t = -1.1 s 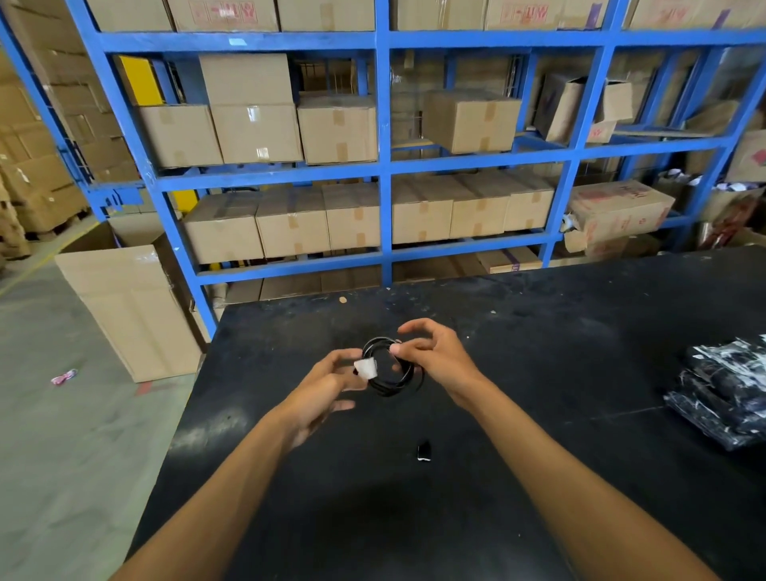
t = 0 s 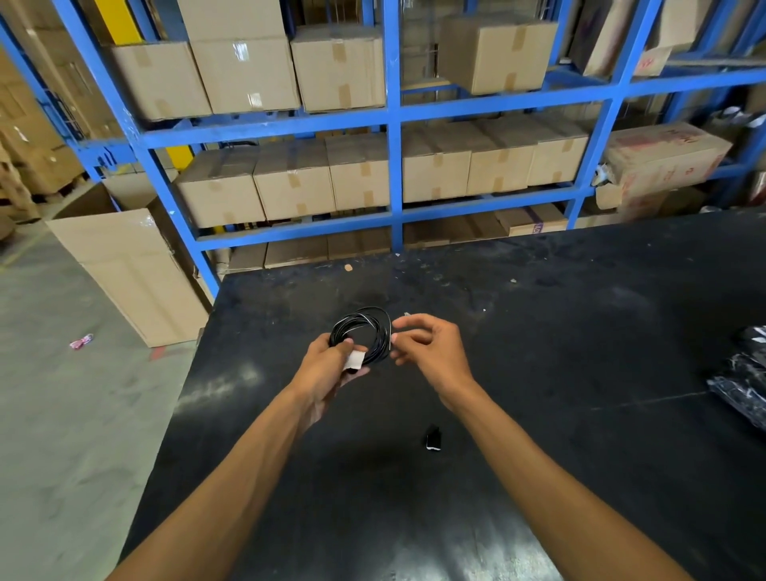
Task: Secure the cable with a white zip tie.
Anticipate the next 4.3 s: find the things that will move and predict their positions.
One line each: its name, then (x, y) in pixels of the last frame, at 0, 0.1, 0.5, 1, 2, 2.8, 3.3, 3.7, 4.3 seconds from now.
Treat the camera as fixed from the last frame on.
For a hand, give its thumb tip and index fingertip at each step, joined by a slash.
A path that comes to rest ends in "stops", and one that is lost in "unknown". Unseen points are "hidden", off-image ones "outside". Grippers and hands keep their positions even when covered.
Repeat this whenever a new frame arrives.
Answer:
coiled black cable with white tag: (361, 335) (360, 336) (360, 335) (363, 340) (362, 338) (380, 338) (384, 341) (389, 361) (382, 386)
left hand: (350, 339)/(355, 338) (346, 336)/(353, 333) (351, 339)/(360, 333) (359, 352)/(367, 348) (361, 337)/(370, 338) (363, 315)/(377, 300) (370, 319)/(384, 312) (379, 339)/(391, 335) (374, 363)/(386, 359)
right hand: (396, 338)/(394, 331) (393, 339)/(393, 330) (388, 335)/(385, 323) (386, 334)/(388, 331) (386, 342)/(386, 339) (399, 322)/(404, 307) (401, 326)/(397, 316) (411, 349)/(408, 344) (445, 439)/(421, 433)

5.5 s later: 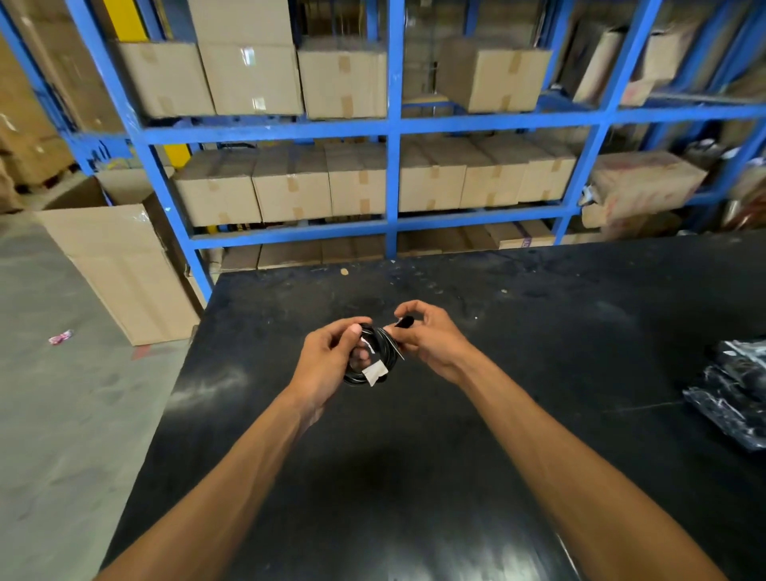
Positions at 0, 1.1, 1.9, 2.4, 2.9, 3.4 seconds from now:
coiled black cable with white tag: (371, 355) (325, 350) (304, 350) (307, 344) (324, 333) (320, 359)
small black and white cable fastener: (405, 322) hidden (291, 330) (299, 327) (322, 315) (326, 349)
left hand: (356, 327)/(372, 320) (313, 320)/(330, 309) (293, 320)/(309, 310) (294, 314)/(308, 302) (303, 308)/(313, 290) (303, 345)/(314, 334)
right hand: (386, 333)/(396, 316) (347, 322)/(337, 319) (306, 330)/(317, 328) (318, 317)/(322, 295) (342, 304)/(340, 297) (340, 339)/(341, 339)

